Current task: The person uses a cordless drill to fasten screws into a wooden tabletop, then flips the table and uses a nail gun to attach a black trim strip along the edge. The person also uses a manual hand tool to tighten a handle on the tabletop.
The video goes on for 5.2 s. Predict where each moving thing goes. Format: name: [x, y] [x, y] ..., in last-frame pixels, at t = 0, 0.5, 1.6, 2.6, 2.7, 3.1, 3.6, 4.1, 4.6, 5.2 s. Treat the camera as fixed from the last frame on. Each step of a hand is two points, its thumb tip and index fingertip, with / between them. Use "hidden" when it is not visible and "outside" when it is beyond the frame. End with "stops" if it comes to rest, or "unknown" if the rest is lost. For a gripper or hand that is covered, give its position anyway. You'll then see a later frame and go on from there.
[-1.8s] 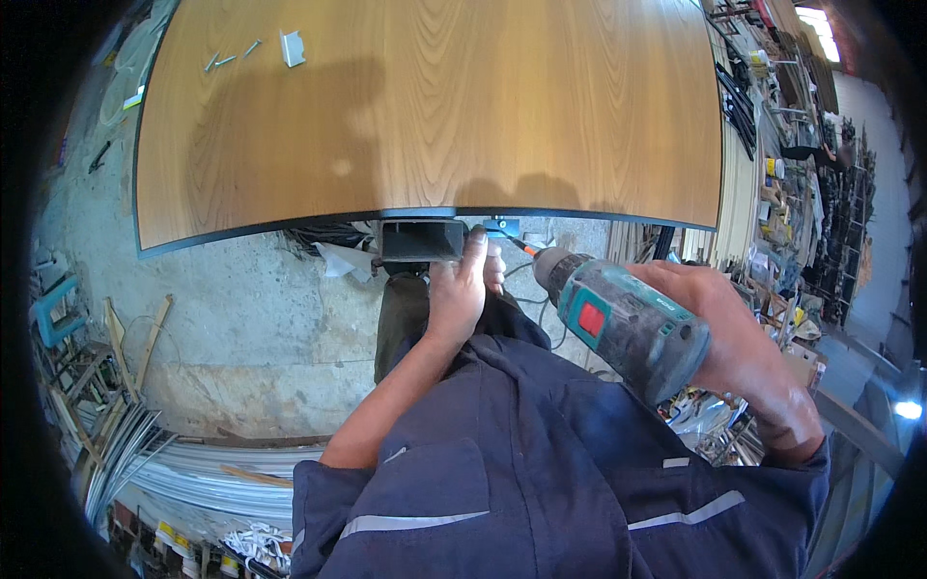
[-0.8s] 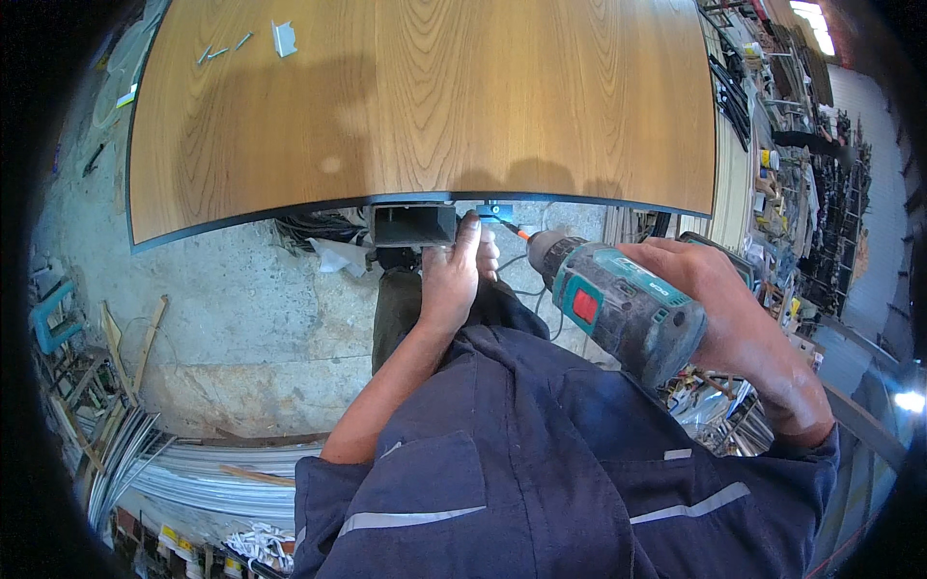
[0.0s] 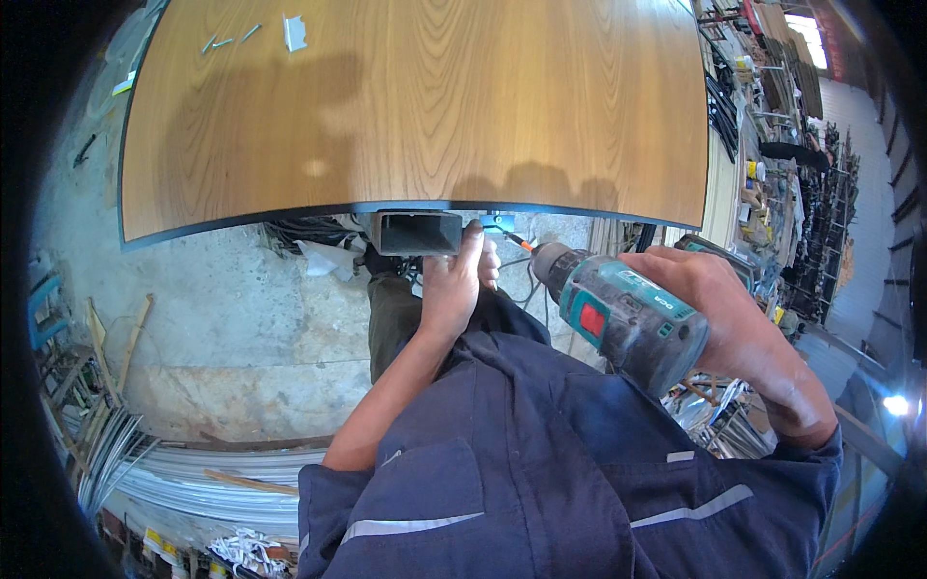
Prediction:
teal cordless drill: [618, 310] [623, 313] [636, 324] [618, 317] [617, 317] [621, 315] [619, 302] [687, 310] [654, 302] [656, 254]
left hand: [473, 222]/[487, 250] [476, 225]/[488, 250] [683, 380]/[687, 310] [666, 368]/[663, 300] [664, 369]/[660, 301] [677, 372]/[667, 303] [681, 365]/[667, 278] [462, 251]/[478, 246] [430, 228]/[466, 226] [473, 252]/[485, 264]
right hand: [634, 339]/[620, 269] [638, 346]/[619, 266] [647, 352]/[627, 290] [625, 338]/[617, 287] [627, 340]/[615, 287] [633, 335]/[612, 270] [634, 325]/[614, 271] [673, 343]/[682, 294] [632, 334]/[645, 303] [641, 289]/[646, 255]

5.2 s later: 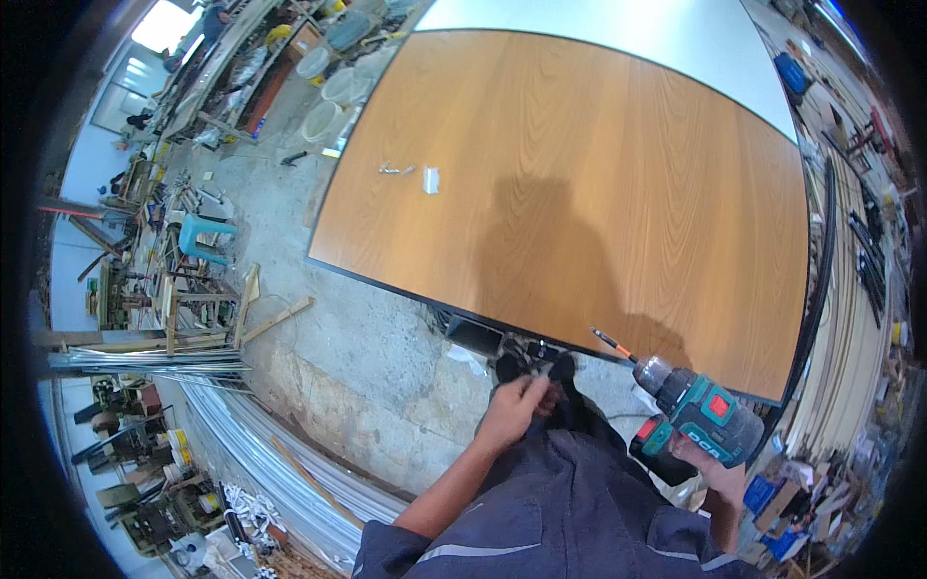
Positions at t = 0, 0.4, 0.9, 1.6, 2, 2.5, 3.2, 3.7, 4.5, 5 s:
teal cordless drill: [698, 415] [679, 400] [538, 423] [463, 448] [474, 456] [456, 471] [426, 453] [423, 453] [336, 341] [311, 347]
small white rectangular piece: [430, 179] [430, 179] [436, 183] [317, 168] [329, 180] [343, 194] stops
bunch of silver screws: [392, 169] [392, 169] [392, 169] [392, 169] [392, 169] [442, 171] [492, 164] [341, 150] [343, 188] [343, 188]
left hand: [541, 373]/[553, 388] [437, 221]/[422, 216] [432, 190]/[423, 186] [318, 175]/[320, 175] [349, 160]/[348, 152] [454, 187]/[443, 166] [483, 184]/[492, 174] [347, 166]/[349, 159] [307, 218]/[317, 222] [281, 299]/[302, 312]
right hand: [672, 447]/[688, 415] [653, 432]/[666, 402] [497, 440]/[534, 409] [423, 446]/[464, 427] [437, 457]/[467, 437] [421, 458]/[451, 450] [384, 437]/[424, 431] [385, 438]/[422, 428] [299, 344]/[332, 327] [289, 361]/[304, 335]

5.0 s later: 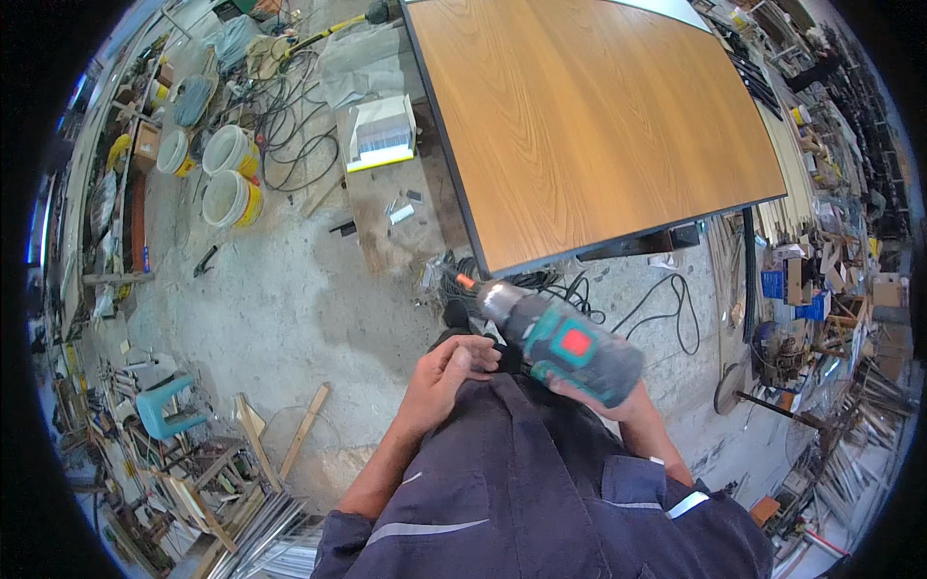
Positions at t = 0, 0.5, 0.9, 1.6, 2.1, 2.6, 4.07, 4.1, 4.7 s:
teal cordless drill: [574, 347] [492, 425] [432, 422] [400, 392] [526, 295] hidden hidden hidden hidden
left hand: [466, 347]/[488, 344] [465, 392]/[484, 401] [402, 401]/[413, 396] [375, 382]/[380, 384] [390, 416]/[387, 416] [386, 423]/[384, 426] [311, 350]/[313, 356] [305, 349]/[309, 356] [266, 319]/[267, 322]
right hand: [550, 386]/[552, 347] [514, 433]/[494, 403] [459, 424]/[436, 390] [428, 398]/[410, 375] [512, 269]/[521, 250] [484, 224]/[494, 211] [493, 195]/[493, 190] [499, 192]/[497, 188] [530, 152]/[545, 153]

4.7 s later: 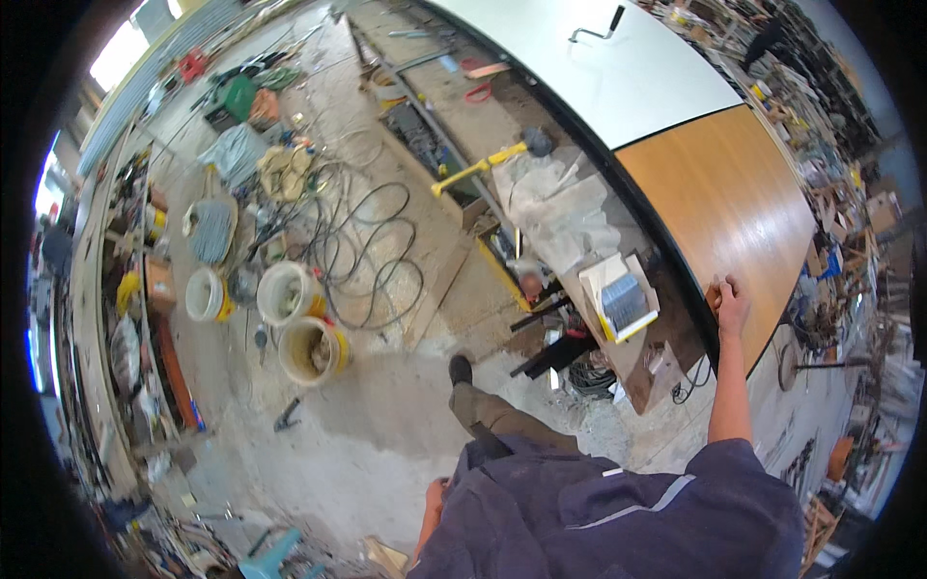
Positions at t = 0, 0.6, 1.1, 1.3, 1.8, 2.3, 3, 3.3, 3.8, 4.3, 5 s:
yellow-handled mallet: [490, 162] [490, 162] [503, 179] [529, 175] [533, 150] stops
metal crank handle with black grip: [601, 33] [601, 33] [601, 33] [601, 33] [601, 33] [604, 40] [560, 22] [560, 5] [563, 7] [564, 7] [570, 13]
left hand: [453, 478]/[445, 479] [362, 298]/[360, 306] [385, 165]/[391, 167] [395, 140]/[398, 146] [435, 47]/[438, 53] [480, 25]/[481, 22] [480, 24]/[483, 20] [480, 22]/[481, 20] [469, 14]/[465, 12] [468, 15]/[466, 13] [562, 13]/[558, 19]
right hand: [723, 281]/[722, 275] [684, 231]/[685, 231] [446, 204]/[449, 214] [481, 206]/[493, 211] [596, 81]/[610, 98] [610, 53]/[607, 54] [557, 42]/[560, 44] [543, 7]/[544, 12] [542, 7]/[541, 13] [543, 18]/[544, 19] [565, 37]/[557, 37]

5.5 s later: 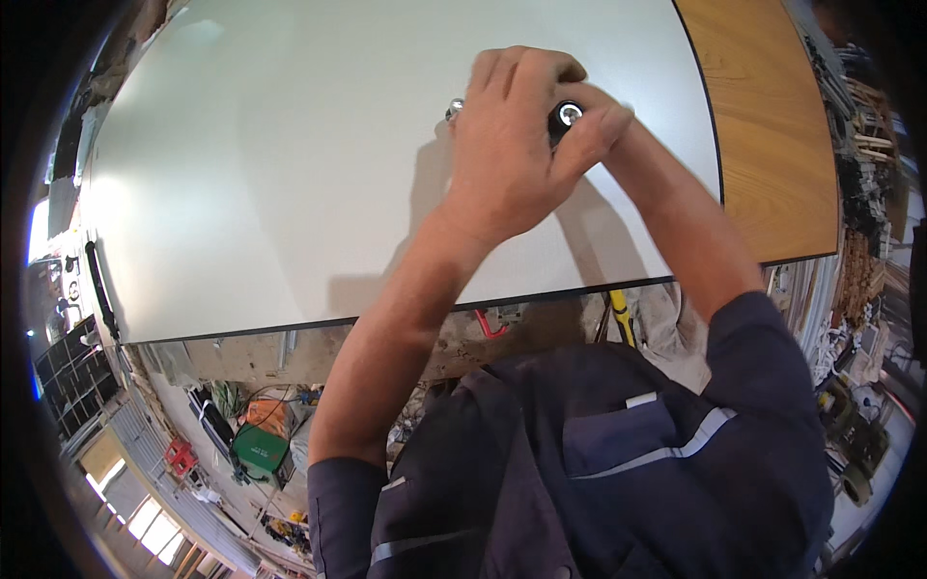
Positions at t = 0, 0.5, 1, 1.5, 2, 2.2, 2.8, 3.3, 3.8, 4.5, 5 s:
metal crank handle with black grip: [533, 114] [522, 143] [545, 114] [532, 92] [490, 112] stops
left hand: [599, 112]/[575, 72] [501, 157]/[503, 133] [523, 140]/[501, 117] [517, 119]/[491, 93] [480, 192]/[453, 155] [584, 280]/[563, 249] [760, 231]/[755, 213] [750, 210]/[740, 198] [806, 184]/[799, 165] [804, 138]/[789, 128] [793, 91]/[786, 70]
right hand: [490, 143]/[493, 148] [498, 115]/[504, 120] [536, 65]/[529, 83] [496, 80]/[525, 63] [597, 444]/[595, 443] [595, 455]/[589, 456] [694, 431]/[690, 426] [738, 389]/[733, 383] [771, 363]/[767, 360] [833, 236]/[829, 235] [820, 177]/[814, 179]

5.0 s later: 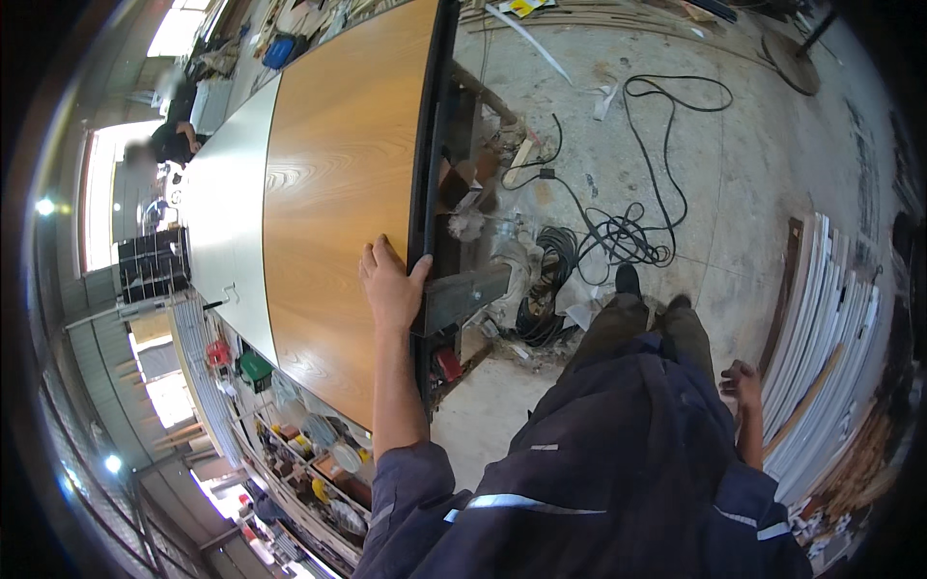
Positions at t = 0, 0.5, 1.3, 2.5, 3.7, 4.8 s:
left hand: [420, 256]/[378, 235] [431, 260]/[374, 237] [434, 223]/[382, 235] [379, 49]/[359, 65] [284, 91]/[282, 107] [281, 70]/[282, 76]
right hand: [732, 366]/[728, 364] [746, 238]/[743, 234] [685, 85]/[683, 91] outside outside [342, 7]/[345, 9]

